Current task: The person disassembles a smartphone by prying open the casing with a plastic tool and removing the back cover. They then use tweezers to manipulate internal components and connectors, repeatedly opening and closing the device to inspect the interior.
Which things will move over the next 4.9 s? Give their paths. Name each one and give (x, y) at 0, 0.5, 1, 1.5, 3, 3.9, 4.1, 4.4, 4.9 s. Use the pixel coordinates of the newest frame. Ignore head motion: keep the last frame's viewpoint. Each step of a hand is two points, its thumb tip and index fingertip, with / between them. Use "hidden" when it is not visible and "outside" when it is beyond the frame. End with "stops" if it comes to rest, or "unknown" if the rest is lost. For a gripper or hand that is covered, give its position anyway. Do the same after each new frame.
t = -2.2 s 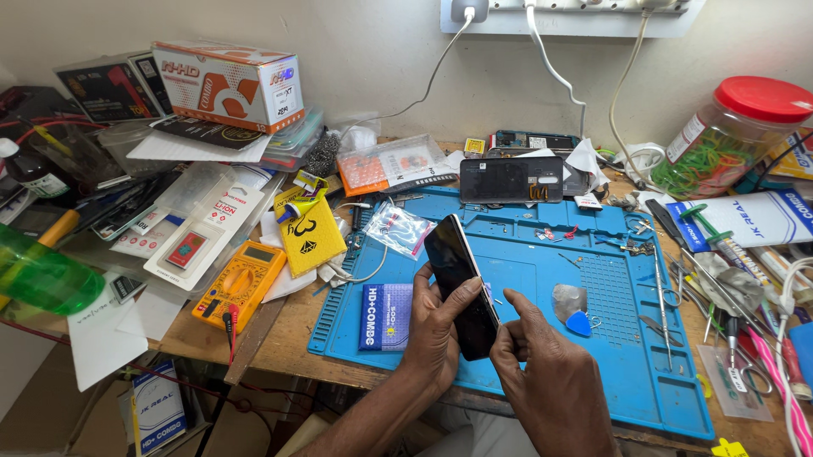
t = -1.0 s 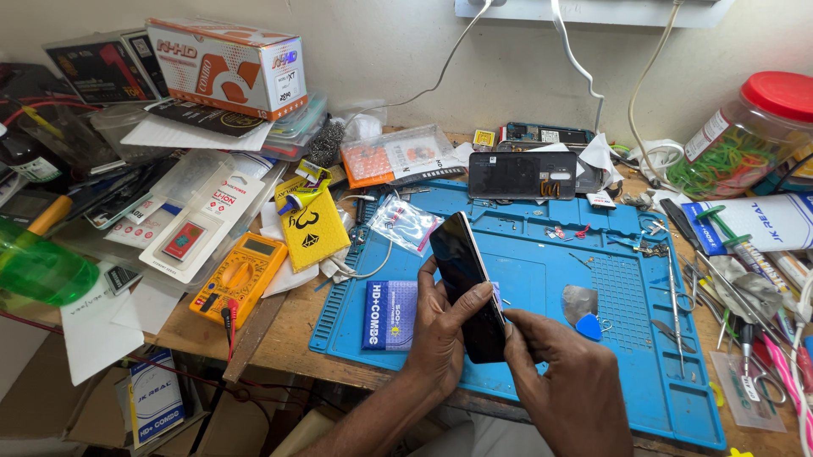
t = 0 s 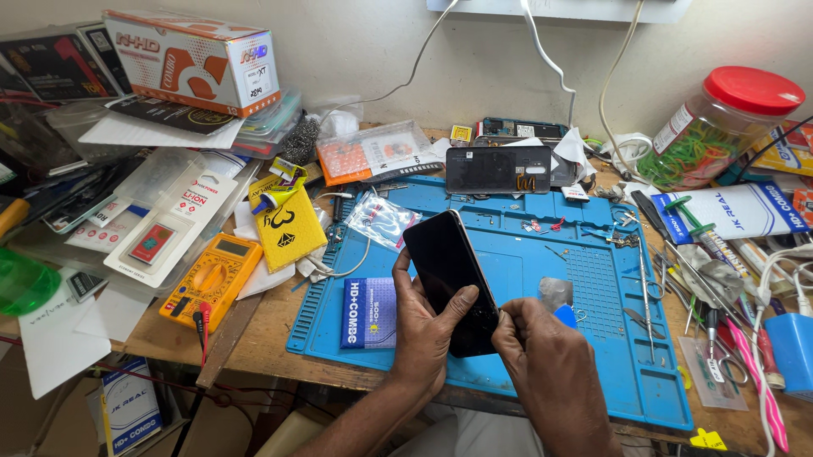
black phone screen assembly with battery and board: (452, 283) (456, 284) (421, 291) (427, 292) (440, 283) (441, 281) (443, 280) (439, 283) (443, 287)
silver phone housing frame: (475, 277) (477, 278) (427, 291) (426, 293) (456, 274) (459, 273) (461, 272) (462, 278) (468, 284)
left hand: (474, 291)/(417, 242) (470, 290)/(420, 246) (410, 282)/(424, 244) (379, 267)/(429, 248) (427, 258)/(416, 242) (428, 254)/(417, 241) (431, 256)/(419, 242) (431, 257)/(409, 240) (433, 269)/(410, 244)
right hand: (495, 317)/(508, 311) (504, 321)/(505, 301) (441, 365)/(456, 332) (426, 369)/(463, 304) (488, 342)/(472, 307) (492, 335)/(471, 308) (492, 334)/(472, 308) (484, 327)/(485, 304) (495, 306)/(497, 301)

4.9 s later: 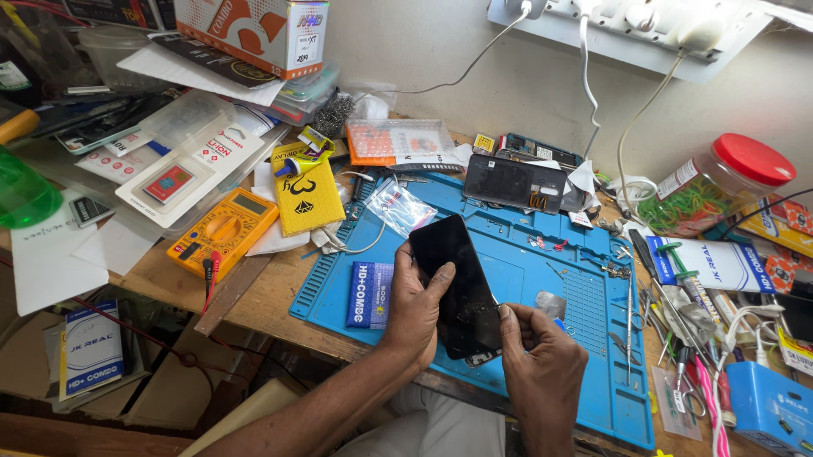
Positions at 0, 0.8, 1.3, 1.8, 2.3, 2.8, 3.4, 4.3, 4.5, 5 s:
black phone screen assembly with battery and board: (457, 286) (458, 292) (458, 292) (458, 287) (455, 289) (457, 296) (462, 300) (483, 321) stops
silver phone housing frame: (483, 287) (487, 291) (492, 290) (492, 294) (489, 289) (487, 287) (471, 277) (514, 300) (512, 299) (504, 305)
left hand: (453, 266)/(432, 237) (455, 273)/(429, 242) (456, 270)/(429, 240) (448, 264)/(429, 237) (447, 269)/(423, 237) (448, 287)/(402, 239) (441, 284)/(434, 257) (497, 284)/(505, 287) (496, 286)/(506, 288) (484, 300)/(498, 292)
right hand: (506, 313)/(507, 308) (508, 312)/(509, 309) (513, 309)/(509, 317) (521, 320)/(516, 312) (511, 315)/(513, 304) (519, 311)/(523, 298) (525, 306)/(523, 289) (514, 310)/(519, 287) (507, 308)/(509, 289) (500, 329)/(508, 305)

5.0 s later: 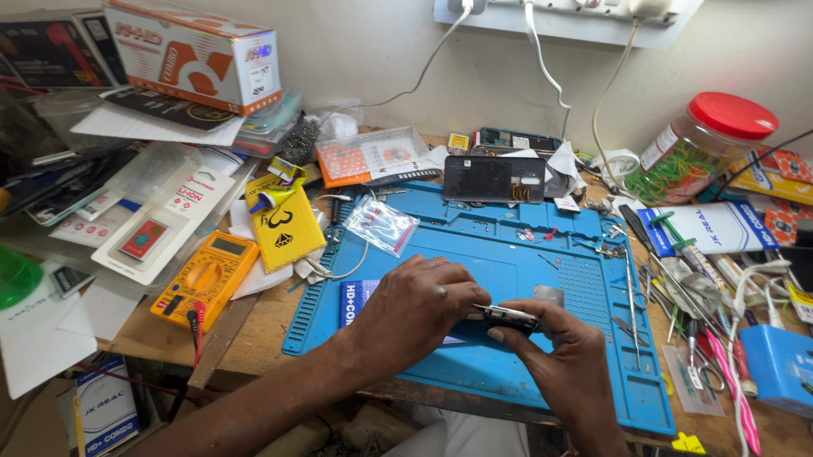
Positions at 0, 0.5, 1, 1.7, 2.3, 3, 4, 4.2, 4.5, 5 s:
black phone screen assembly with battery and board: (473, 329) (472, 323) (473, 327) (483, 288) (472, 321) (457, 269) (448, 299) (445, 294) (449, 298) (490, 291)
silver phone housing frame: (493, 314) (490, 306) (478, 306) (494, 269) (485, 307) (465, 263) (441, 304) (439, 299) (442, 303) (448, 309)
small SIM card tray: (511, 321) (503, 310) (487, 303) hidden hidden (552, 324) (539, 317) stops
left hand: (469, 312)/(482, 302) (467, 312)/(478, 298) (471, 311)/(475, 304) (484, 279)/(476, 262) (463, 324)/(465, 303) (453, 256)/(453, 239) (397, 279)/(449, 269) (393, 274)/(443, 263) (396, 275)/(449, 268) (399, 276)/(456, 266)
right hand: (494, 337)/(499, 312) (495, 328)/(499, 295) (495, 300)/(499, 294) (554, 277)/(556, 264) outside (565, 323)/(562, 312) (450, 362)/(492, 306) (451, 360)/(490, 305) (452, 364)/(495, 302) (521, 316)/(525, 282)

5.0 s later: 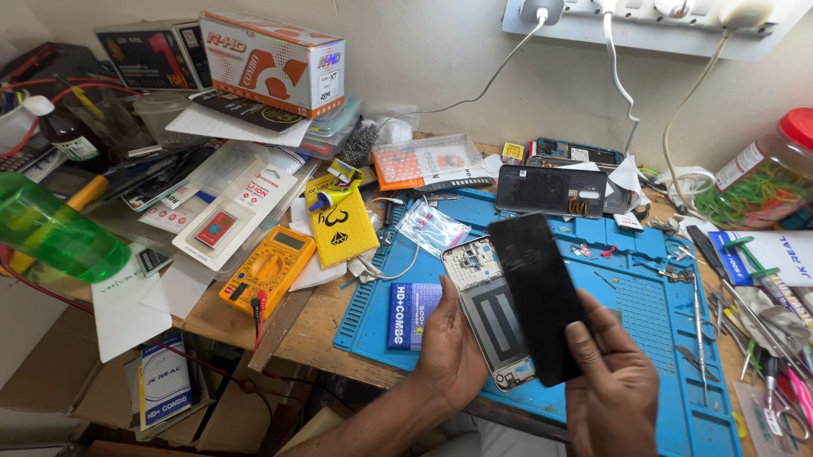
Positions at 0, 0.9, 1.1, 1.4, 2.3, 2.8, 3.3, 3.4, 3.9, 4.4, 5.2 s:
black phone screen assembly with battery and board: (539, 298) (462, 321) (458, 326) (465, 335) stops
silver phone housing frame: (492, 314) (398, 229) (408, 235) (413, 253) (528, 319) (520, 329) (420, 309) (415, 312) (428, 315) (430, 309) (391, 303)
left hand: (442, 275)/(503, 270) (410, 214)/(410, 182) (412, 220)/(417, 185) (408, 225)/(414, 201) (502, 274)/(510, 265) (497, 270)/(504, 261) (382, 259)/(401, 247) (374, 261)/(393, 250) (382, 275)/(398, 254) (387, 272)/(397, 248) (338, 292)/(345, 252)
right hand: (572, 328)/(579, 292) (524, 345)/(493, 322) (510, 356)/(480, 330) (508, 368)/(488, 332) (564, 352)/(550, 328) (554, 356)/(535, 336) (544, 318)/(540, 311) (539, 315)/(539, 310) (543, 290)/(545, 281) (548, 295)/(552, 284) (465, 306)/(453, 278)

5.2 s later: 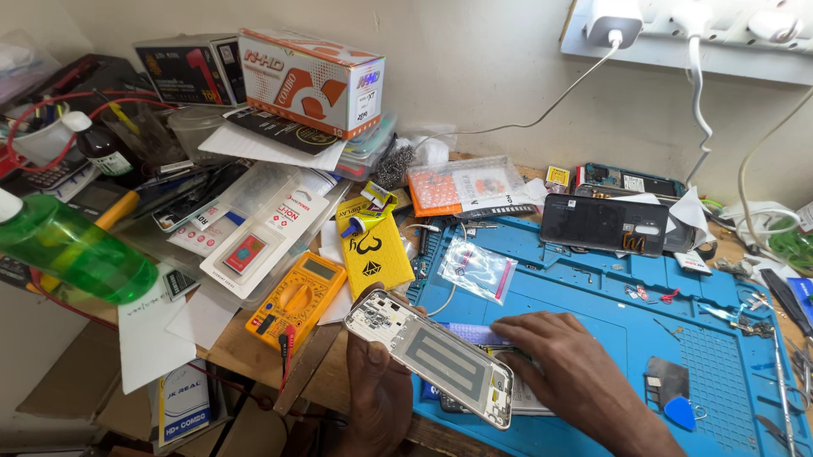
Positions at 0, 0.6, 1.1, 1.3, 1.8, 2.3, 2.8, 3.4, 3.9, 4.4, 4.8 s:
silver phone housing frame: (429, 354) (452, 348) (487, 362) (487, 364) (490, 360) (504, 345) (508, 347) (565, 347) (604, 331) (484, 276) (519, 355)
left hand: (375, 344)/(379, 290) (410, 342)/(400, 284) (451, 356)/(432, 294) (456, 354)/(434, 297) (450, 355)/(441, 290) (446, 356)/(453, 298) (449, 359)/(464, 307) (522, 327)/(523, 319) (529, 312)/(533, 303) (424, 291)/(426, 284) (447, 348)/(459, 343)
right hand: (508, 357)/(495, 323) (535, 367)/(530, 335) (536, 426)/(545, 343) (537, 423)/(543, 345) (529, 427)/(554, 341) (539, 408)/(570, 344) (545, 402)/(578, 350) (638, 378)/(609, 355) (659, 368)/(659, 334) (570, 361)/(564, 354) (662, 377)/(657, 348)

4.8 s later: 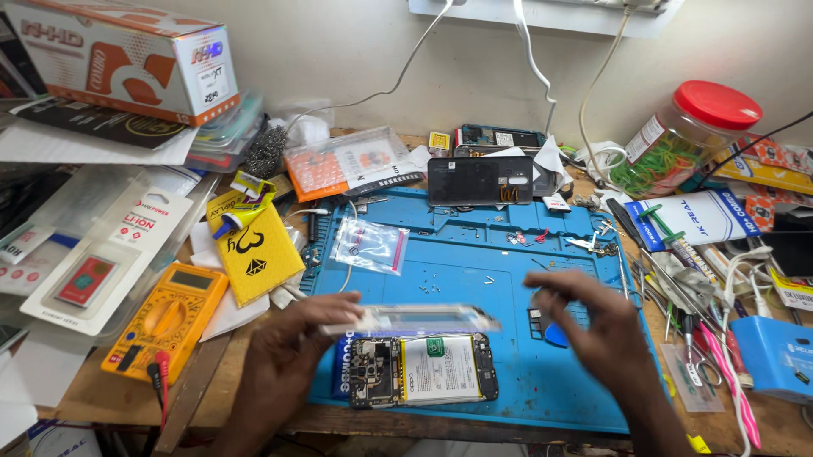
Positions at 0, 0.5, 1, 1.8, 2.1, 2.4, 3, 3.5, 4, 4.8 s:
silver phone housing frame: (412, 319) (454, 346) (457, 331) (453, 331) (457, 338) (433, 314) (401, 323) (435, 341) (483, 361) (491, 375)
pink and white toothbrush: (729, 378) (729, 378) (729, 378) (729, 378) (729, 378) (729, 378) (728, 359) (714, 366) (807, 436) (507, 354)
left hand: (342, 330)/(351, 323) (382, 351)/(402, 346) (379, 333)/(399, 312) (379, 334)/(396, 303) (389, 334)/(401, 308) (384, 335)/(369, 253) (369, 288)/(406, 280) (412, 313)/(432, 296) (454, 325)/(483, 316) (472, 338)/(488, 310)
right hand: (534, 305)/(529, 281) (527, 383)/(524, 359) (522, 373)/(526, 343) (521, 365)/(523, 350) (532, 371)/(533, 352) (511, 368)/(522, 355) (737, 386)/(743, 369) (715, 388)/(725, 386) outside/(663, 424) (542, 419)/(543, 386)

